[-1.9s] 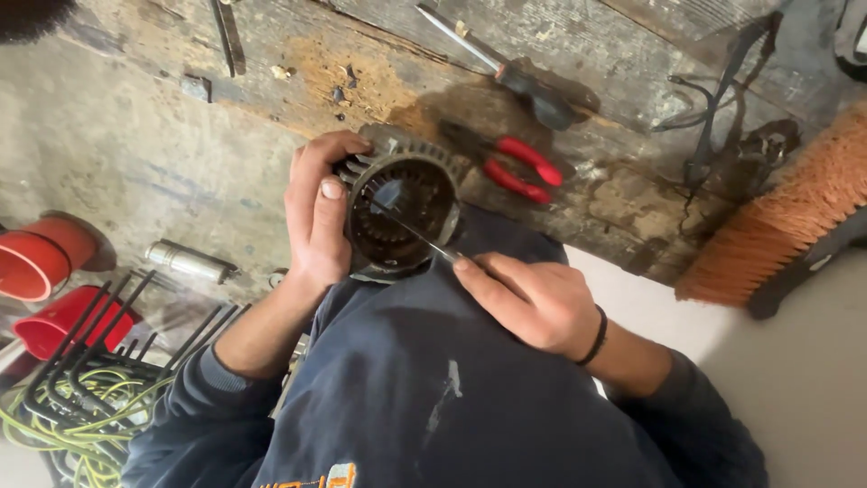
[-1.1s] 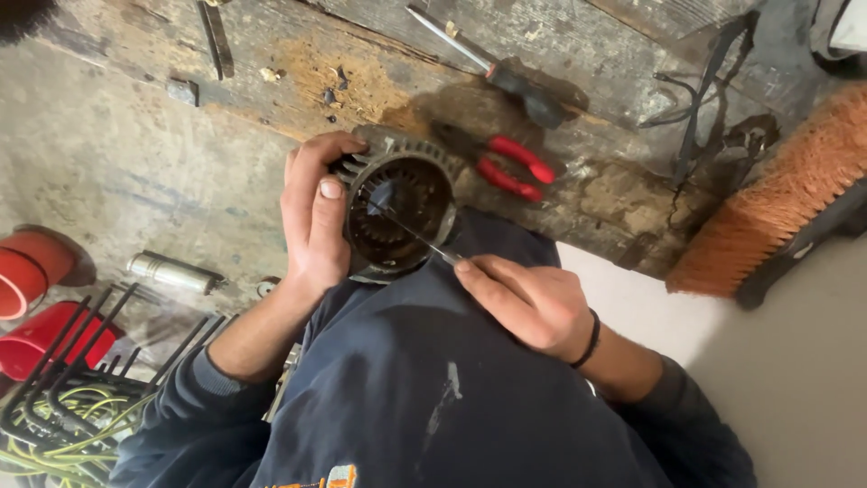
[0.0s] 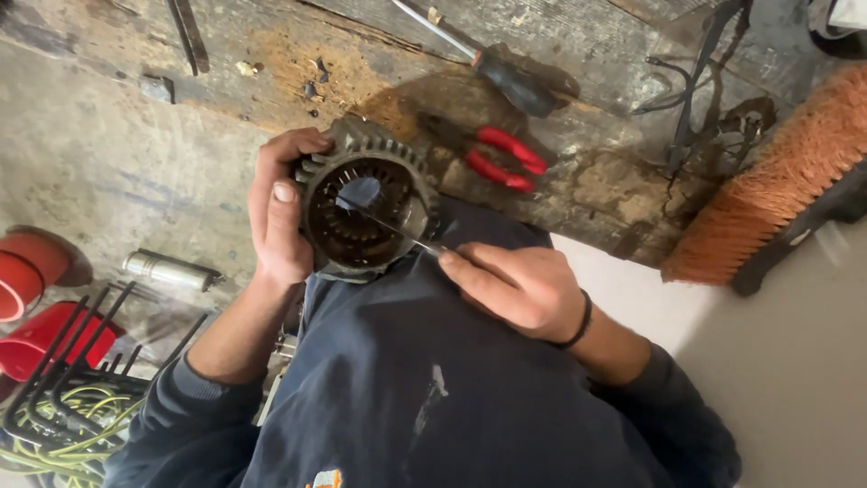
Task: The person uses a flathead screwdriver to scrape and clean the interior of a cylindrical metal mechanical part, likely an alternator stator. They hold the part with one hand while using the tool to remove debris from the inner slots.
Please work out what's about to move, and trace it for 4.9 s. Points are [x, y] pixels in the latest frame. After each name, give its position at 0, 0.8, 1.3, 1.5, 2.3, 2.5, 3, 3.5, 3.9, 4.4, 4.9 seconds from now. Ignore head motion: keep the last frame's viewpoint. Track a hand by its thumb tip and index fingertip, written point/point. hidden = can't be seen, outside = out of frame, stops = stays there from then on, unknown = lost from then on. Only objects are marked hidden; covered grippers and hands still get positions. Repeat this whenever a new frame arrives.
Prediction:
finned metal motor stator housing: [364, 202] [391, 205] [396, 202] [387, 199] [363, 190] [364, 192] [406, 202] [414, 191] [420, 186] stops
black-handled knife: [425, 245] [427, 253] [430, 231] [442, 240] [416, 233] [408, 222] [471, 247] [464, 276] [464, 277] [449, 266] [423, 239]
left hand: [284, 189]/[316, 146] [338, 186]/[349, 149] [345, 187]/[358, 146] [323, 189]/[343, 146] [276, 164]/[307, 134] [274, 167]/[309, 133] [340, 195]/[360, 152] [346, 197]/[361, 149] [355, 196]/[366, 143] [369, 203]/[373, 149] [381, 212]/[382, 154]
right hand: [461, 280]/[447, 256] [463, 282]/[445, 266] [461, 267]/[440, 236] [473, 267]/[462, 247] [452, 261]/[428, 241] [446, 259]/[417, 237] [517, 299]/[493, 272] [472, 349]/[479, 297] [464, 334]/[474, 295] [441, 329]/[460, 290] [410, 277]/[426, 251]

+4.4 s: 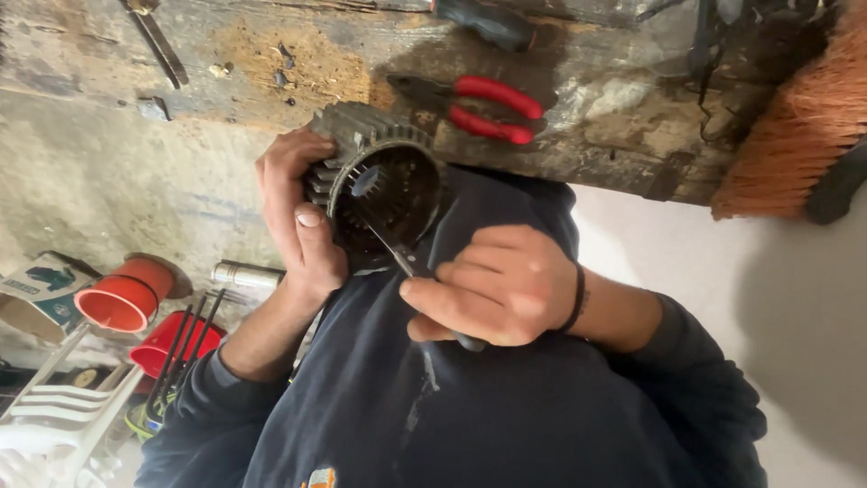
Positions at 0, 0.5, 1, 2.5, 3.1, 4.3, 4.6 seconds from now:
finned metal motor stator housing: [377, 182] [373, 180] [371, 185] [363, 210] [375, 212] [373, 209] [373, 198]
black-handled knife: [404, 259] [379, 234] [400, 255] [399, 285] [387, 255] [435, 249] [556, 192]
left hand: [305, 210]/[323, 150] [318, 216]/[331, 153] [318, 206]/[332, 153] [295, 216]/[340, 153] [293, 217]/[339, 159] [289, 212]/[332, 160] [321, 184]/[328, 152]
right hand: [408, 325]/[416, 283] [378, 275]/[379, 246] [403, 301]/[403, 268] [406, 323]/[412, 297] [395, 272]/[395, 263] [444, 270]/[443, 260] [712, 193]/[646, 201]

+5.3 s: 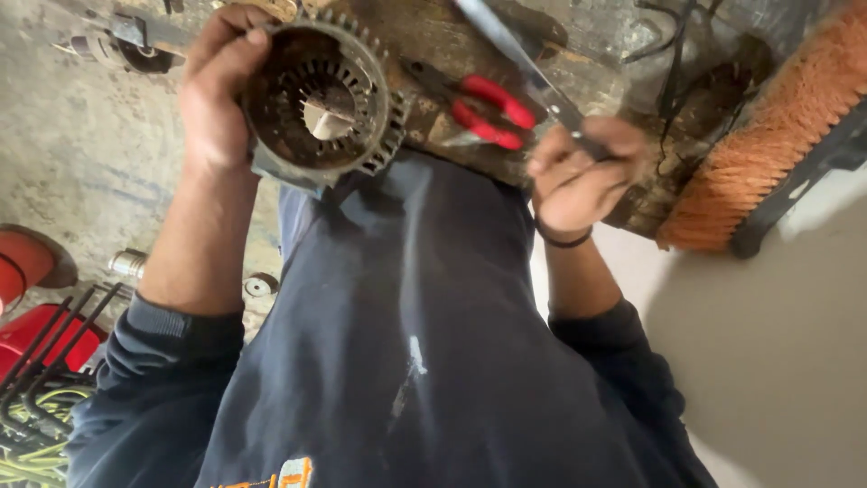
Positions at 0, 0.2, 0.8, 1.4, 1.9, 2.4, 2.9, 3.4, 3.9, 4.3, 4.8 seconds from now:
finned metal motor stator housing: [325, 102] [322, 84] [313, 59] [250, 76] [207, 98] [194, 108] [202, 104] [218, 131] [231, 135] [238, 141] [254, 139]
black-handled knife: [539, 84] [433, 68] outside [455, 76] [389, 173] [362, 160] [328, 146] [333, 156] [345, 149] [318, 149] [346, 157]
left hand: [255, 44]/[263, 26] [250, 10]/outside [339, 111]/[285, 53] [197, 102]/[199, 75] [98, 116]/[128, 63] [93, 118]/[144, 88] [106, 133]/[142, 92] [145, 169]/[154, 125] [171, 183]/[166, 139] [172, 182]/[170, 140] [183, 191]/[198, 153]
right hand: [619, 160]/[583, 132] [409, 163]/[416, 111] outside [495, 129]/[498, 93] [429, 196]/[410, 170] [403, 182]/[383, 156] [373, 186]/[336, 144] [382, 180]/[339, 152] [385, 167]/[351, 145] [361, 170]/[326, 145] [395, 185]/[350, 157]

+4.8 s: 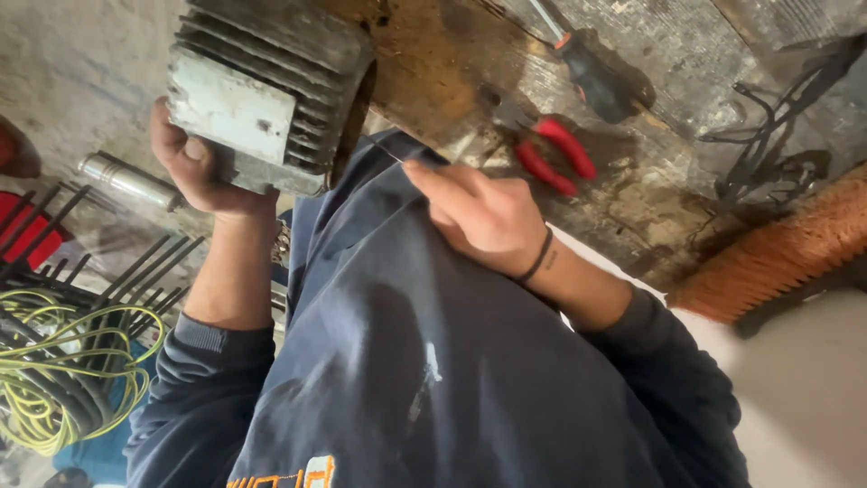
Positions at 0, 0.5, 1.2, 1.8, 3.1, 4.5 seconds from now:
finned metal motor stator housing: [271, 98] [255, 91] [236, 82] [237, 89] [256, 93] [269, 134]
black-handled knife: [397, 159] [372, 135] [428, 177] [404, 169] [362, 140] [503, 160]
left hand: [180, 144]/[200, 99] [173, 121]/[178, 65] [121, 102]/[147, 64] [112, 133]/[157, 74] [149, 117]/[176, 85] [290, 218]/[268, 205]
right hand: [438, 197]/[408, 164] [403, 170]/[390, 147] [462, 203]/[446, 176] [447, 199]/[422, 172] [383, 170]/[355, 149] [524, 216]/[535, 189]

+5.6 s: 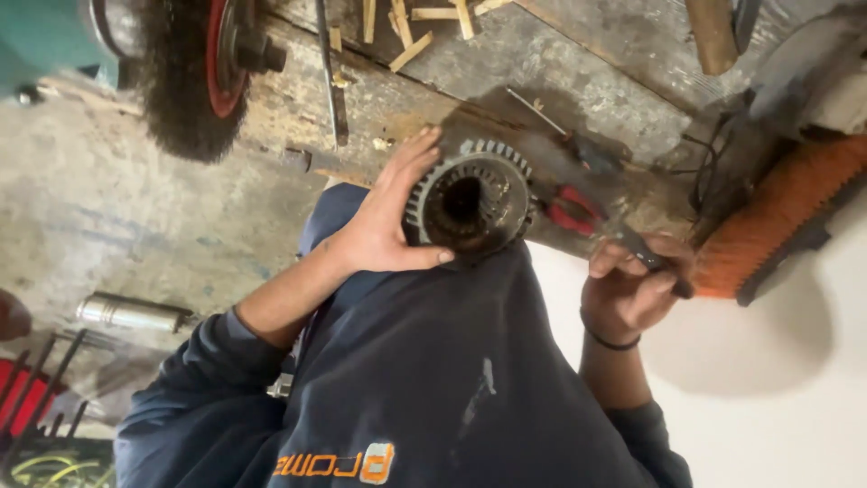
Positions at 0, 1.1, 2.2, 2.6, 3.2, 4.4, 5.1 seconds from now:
finned metal motor stator housing: [469, 198] [464, 179] [526, 245] [551, 262] [533, 206] [473, 151] [478, 149]
black-handled knife: [620, 233] [610, 248] [607, 186] [617, 166] [633, 135] [542, 211] [546, 204]
left hand: [448, 253]/[437, 149] [420, 159]/[442, 113] [460, 241]/[500, 194] [509, 254]/[533, 145] [489, 152]/[541, 109] [484, 252]/[502, 213] [487, 241]/[490, 186]
right hand: [661, 287]/[644, 246] [671, 281]/[654, 248] [622, 242]/[613, 202] [662, 235]/[651, 189] [586, 231]/[604, 184] [569, 232]/[563, 206] [567, 225]/[561, 196]

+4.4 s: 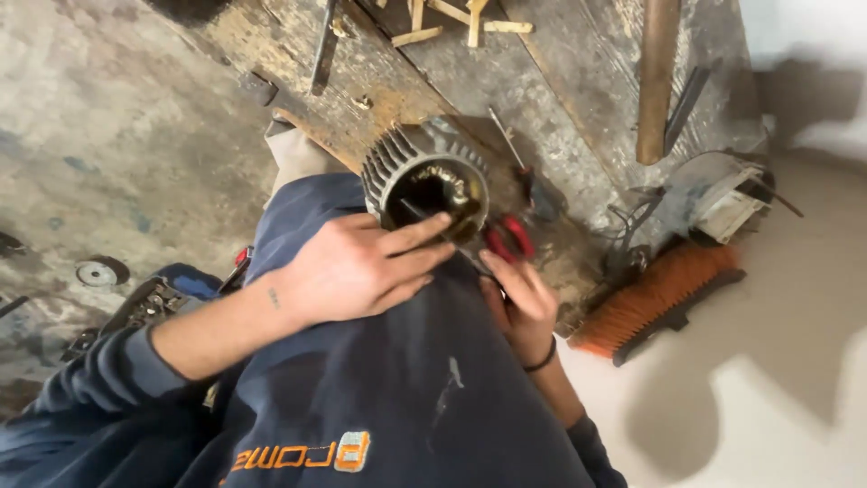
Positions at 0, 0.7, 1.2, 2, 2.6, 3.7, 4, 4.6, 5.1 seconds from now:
black-handled knife: [467, 253] [474, 249] [483, 243] [484, 233] [475, 247] [481, 249] [480, 251] [471, 248] [474, 256]
left hand: [415, 283]/[441, 251] [419, 273]/[433, 220] [420, 275]/[442, 220] [425, 270]/[446, 225] [424, 272]/[452, 218] [426, 274]/[450, 226] stops
right hand: [486, 278]/[488, 254] [488, 272]/[491, 245] [494, 263]/[495, 235] [490, 252]/[495, 227] [488, 267]/[496, 248] [494, 269]/[503, 249] [493, 270]/[500, 250] [486, 269]/[490, 250] [482, 277]/[490, 255]

